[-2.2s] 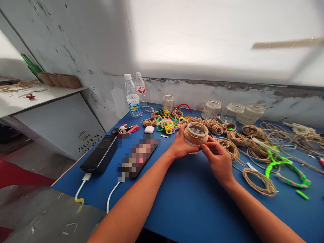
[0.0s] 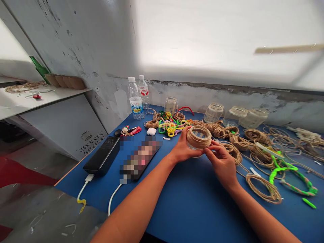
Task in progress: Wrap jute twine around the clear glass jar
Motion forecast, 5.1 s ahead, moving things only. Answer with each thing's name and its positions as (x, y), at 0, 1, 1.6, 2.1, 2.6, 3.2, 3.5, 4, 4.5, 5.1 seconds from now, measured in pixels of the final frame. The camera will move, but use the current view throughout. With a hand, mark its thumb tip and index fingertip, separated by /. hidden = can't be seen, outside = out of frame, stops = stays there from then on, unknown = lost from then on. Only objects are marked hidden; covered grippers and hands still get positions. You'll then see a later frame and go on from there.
left hand: (205, 153)/(192, 127) (203, 151)/(192, 129) (203, 151)/(193, 128) (201, 143)/(194, 128) (189, 130)/(193, 128) (203, 146)/(192, 128) (202, 152)/(195, 129) stops

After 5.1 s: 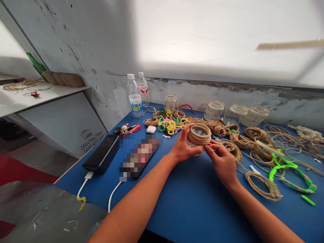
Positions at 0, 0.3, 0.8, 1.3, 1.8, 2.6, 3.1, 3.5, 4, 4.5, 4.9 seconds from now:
left hand: (202, 149)/(194, 125) (201, 148)/(193, 124) (203, 149)/(192, 124) (205, 148)/(193, 124) (202, 136)/(192, 124) (200, 134)/(191, 124) (204, 151)/(193, 124) (199, 147)/(193, 122) stops
right hand: (206, 147)/(205, 146) (206, 146)/(205, 146) (205, 147)/(205, 146) (204, 147)/(204, 148) (205, 147)/(209, 155) (206, 146)/(207, 154) (207, 146)/(208, 153) (209, 147)/(209, 155) (205, 147)/(206, 152) (207, 146)/(204, 148) (206, 147)/(205, 148)

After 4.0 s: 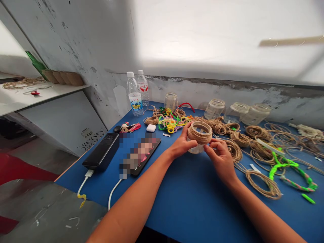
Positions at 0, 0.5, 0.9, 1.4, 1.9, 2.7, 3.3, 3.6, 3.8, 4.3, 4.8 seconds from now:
left hand: (199, 144)/(194, 122) (198, 144)/(194, 122) (199, 146)/(194, 122) (199, 146)/(194, 122) (200, 148)/(192, 123) (205, 149)/(193, 123) stops
right hand: (205, 146)/(206, 150) (207, 145)/(204, 146) (207, 145)/(205, 146) (206, 145)/(208, 143) (206, 145)/(208, 144) (205, 146)/(207, 146) stops

